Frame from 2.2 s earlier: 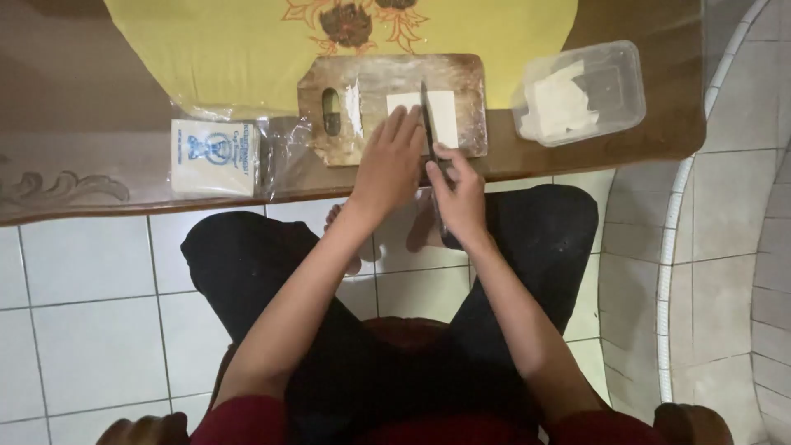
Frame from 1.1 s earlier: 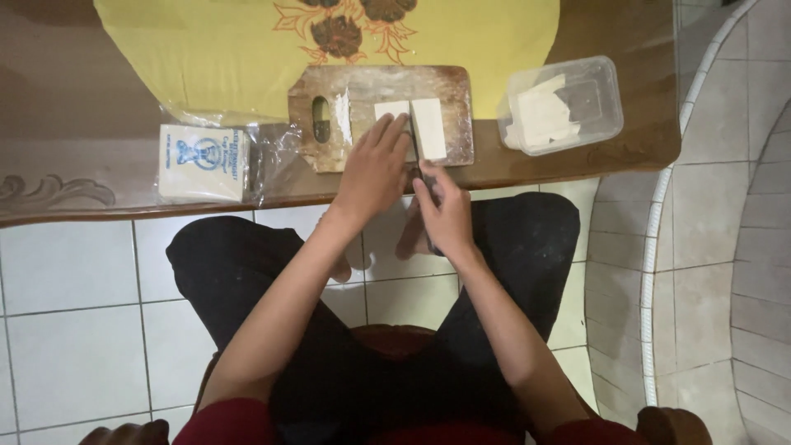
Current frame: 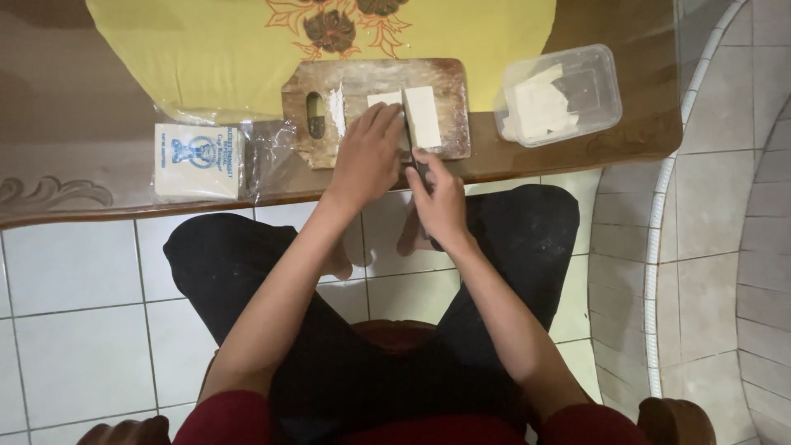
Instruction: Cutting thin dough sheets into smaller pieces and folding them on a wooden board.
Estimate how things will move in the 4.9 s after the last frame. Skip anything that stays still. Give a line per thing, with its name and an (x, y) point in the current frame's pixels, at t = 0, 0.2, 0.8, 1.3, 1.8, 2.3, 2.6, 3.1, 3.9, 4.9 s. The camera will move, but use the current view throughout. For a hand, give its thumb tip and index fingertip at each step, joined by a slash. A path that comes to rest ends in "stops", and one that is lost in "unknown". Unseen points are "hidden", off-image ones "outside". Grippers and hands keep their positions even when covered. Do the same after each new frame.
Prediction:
black-handled knife: (412, 142) (412, 152) (408, 146) (411, 149) (410, 148) (427, 142) (448, 144) (442, 145) (442, 144) (433, 147)
left hand: (397, 154)/(401, 122) (397, 154)/(401, 124) (388, 162)/(400, 136) (387, 166)/(398, 139) (395, 166)/(400, 138) (389, 156)/(397, 136) (384, 151)/(393, 127) (385, 144)/(393, 119) (383, 144)/(392, 116) (416, 144)/(408, 89)
right hand: (408, 167)/(407, 155) (412, 183)/(415, 166) (408, 179)/(410, 163) (409, 182)/(411, 169) (408, 178)/(410, 165) (434, 164)/(433, 150) (440, 170)/(444, 153) (440, 172)/(443, 155) (440, 170)/(440, 153) (433, 182)/(434, 164)

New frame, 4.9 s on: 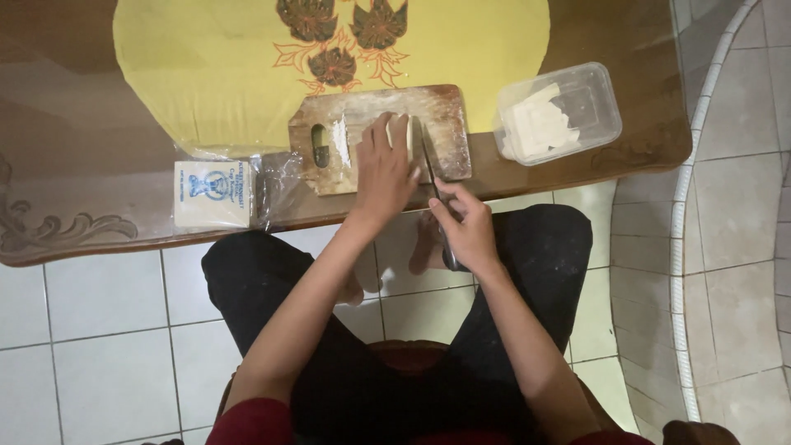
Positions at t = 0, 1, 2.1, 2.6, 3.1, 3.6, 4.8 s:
black-handled knife: (431, 171) (450, 169) (450, 164) (444, 166) (452, 161) (445, 164) (410, 174)
stack of thin dough sheets: (403, 136) (417, 157) (402, 152) stops
left hand: (417, 168)/(405, 117) (412, 178)/(426, 147) (398, 172)/(390, 146) (398, 168)/(390, 145) (395, 166)/(387, 151) (394, 164)/(386, 151) (395, 195)/(399, 172)
right hand: (433, 204)/(434, 187) (449, 195)/(448, 178) (451, 188)/(450, 172) (447, 192)/(446, 173) (457, 188)/(455, 172) (449, 191)/(446, 175) (416, 207)/(411, 189)

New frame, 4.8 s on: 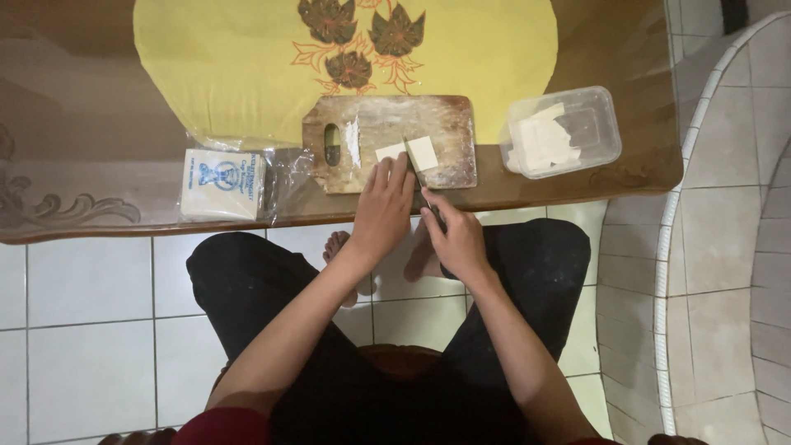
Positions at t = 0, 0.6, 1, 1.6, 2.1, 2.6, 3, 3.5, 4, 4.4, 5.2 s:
black-handled knife: (419, 179) (419, 178) (423, 181) (419, 179) (411, 165) (414, 170) (417, 177) (420, 193) (422, 189) (458, 175) (457, 175)
left hand: (402, 199)/(407, 177) (410, 207)/(408, 178) (416, 210)/(407, 176) (411, 209)/(407, 178) (406, 198)/(407, 178) (408, 197)/(405, 171) (396, 197)/(403, 171) (393, 196)/(405, 169) (395, 195)/(404, 169) (406, 187)/(403, 163) (400, 194)/(399, 161)
right hand: (423, 212)/(419, 194) (423, 211)/(418, 194) (427, 212)/(424, 199) (424, 208)/(421, 196) (415, 191)/(412, 178) (416, 199)/(413, 185) (421, 207)/(418, 196) (426, 223)/(421, 209) (427, 220)/(424, 205) (460, 206)/(457, 190) (460, 202)/(458, 185)

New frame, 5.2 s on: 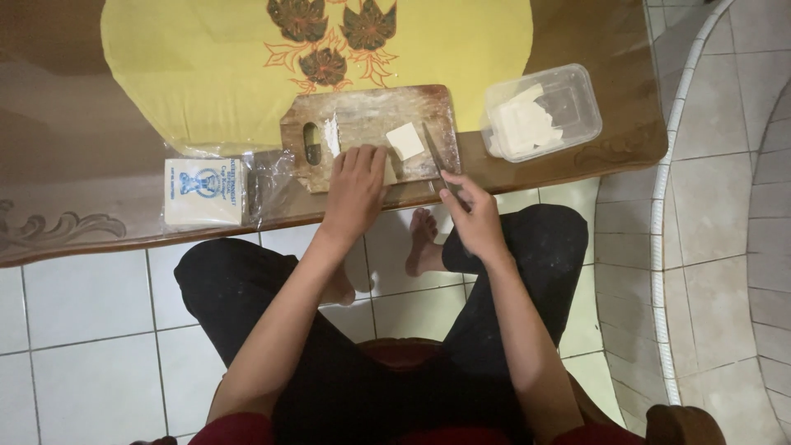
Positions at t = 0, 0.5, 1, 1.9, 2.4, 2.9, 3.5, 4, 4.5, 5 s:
black-handled knife: (439, 164) (442, 155) (445, 156) (444, 157) (453, 156) (444, 159) (423, 165) (432, 162) (503, 161) (501, 147)
stack of thin dough sheets: (398, 146) (397, 143) (405, 146) (411, 158) (412, 167) (408, 151) (405, 140) (405, 147) (391, 147) (430, 195)
left hand: (385, 188)/(382, 155) (379, 167)/(381, 147) (404, 175)/(397, 128) (414, 175)/(410, 134) (404, 188)/(410, 154) (394, 161)/(403, 150) (397, 161)/(409, 137) (396, 163)/(410, 138) (379, 154)/(391, 126) (429, 198)/(422, 180)
right hand: (443, 191)/(441, 175) (445, 180)/(443, 163) (447, 179)/(448, 161) (446, 180)/(444, 162) (452, 178)/(452, 160) (445, 181)/(443, 162) (429, 193)/(422, 176) (437, 190)/(432, 172) (471, 184)/(479, 169) (513, 166)/(528, 170)

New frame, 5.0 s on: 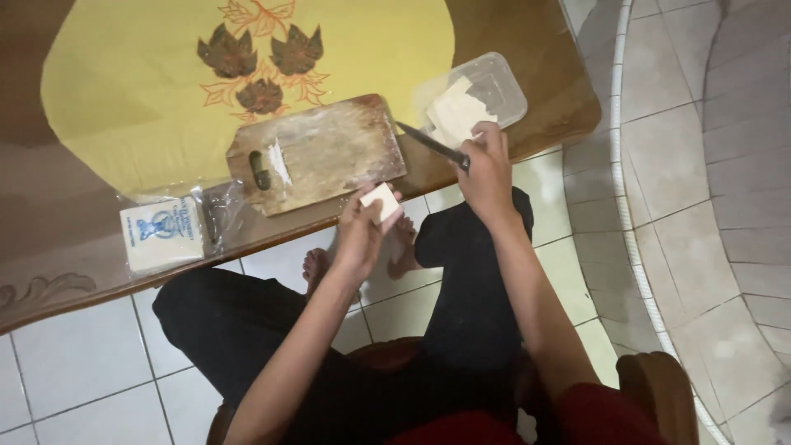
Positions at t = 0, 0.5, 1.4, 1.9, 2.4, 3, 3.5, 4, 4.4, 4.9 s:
black-handled knife: (435, 145) (449, 150) (480, 90) (462, 125) (445, 137) (447, 139) (454, 148) (454, 154) (465, 112) (436, 91)
stack of thin dough sheets: (379, 201) (404, 219) (458, 118) hidden hidden hidden hidden hidden hidden hidden
left hand: (377, 204)/(371, 188) (403, 217)/(401, 203) (467, 113)/(449, 102) (356, 204)/(356, 193) (287, 197)/(287, 189) (270, 190)/(270, 183) (263, 186)/(264, 179) (259, 182)/(257, 174) (251, 182)/(250, 175) (246, 186)/(243, 176)
right hand: (450, 160)/(463, 161) (481, 147)/(480, 157) (482, 113)/(489, 105) (484, 125)/(482, 132) (470, 138)/(469, 143) (476, 138)/(472, 141) (473, 142)/(474, 146) (474, 152)/(478, 153) (466, 119)/(480, 121) (445, 102)/(459, 105)

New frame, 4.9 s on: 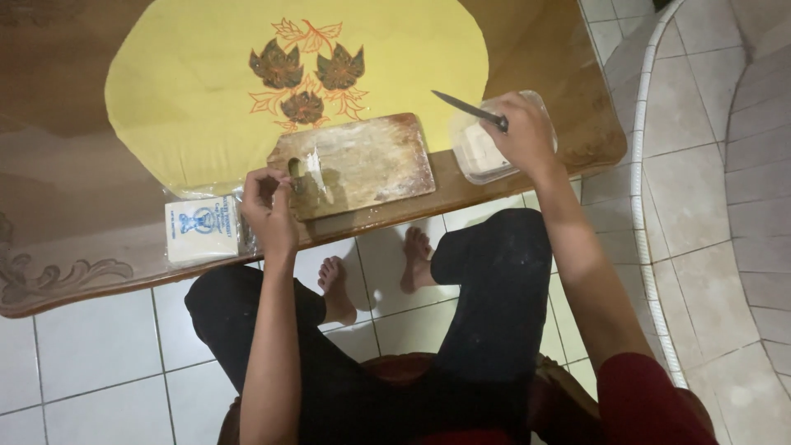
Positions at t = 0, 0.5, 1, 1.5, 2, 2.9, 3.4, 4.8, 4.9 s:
black-handled knife: (471, 110) (560, 122) (572, 128) (559, 123) (564, 114) (505, 86) (523, 89) (475, 111) (430, 100)
left hand: (284, 184)/(283, 175) (361, 184)/(367, 182) (480, 167)/(472, 117) (498, 195)/(483, 118) (484, 184)/(476, 117) (486, 183)/(479, 117) (480, 178)/(484, 112) (239, 225)/(245, 214) (242, 225)/(244, 211)
right hand: (479, 121)/(492, 124) (537, 139)/(555, 155) (549, 148)/(558, 165) (557, 143)/(557, 150) (562, 138)/(562, 145) (520, 106)/(520, 110) (534, 114)/(534, 90) (458, 121)/(463, 127) (422, 142)/(428, 144)

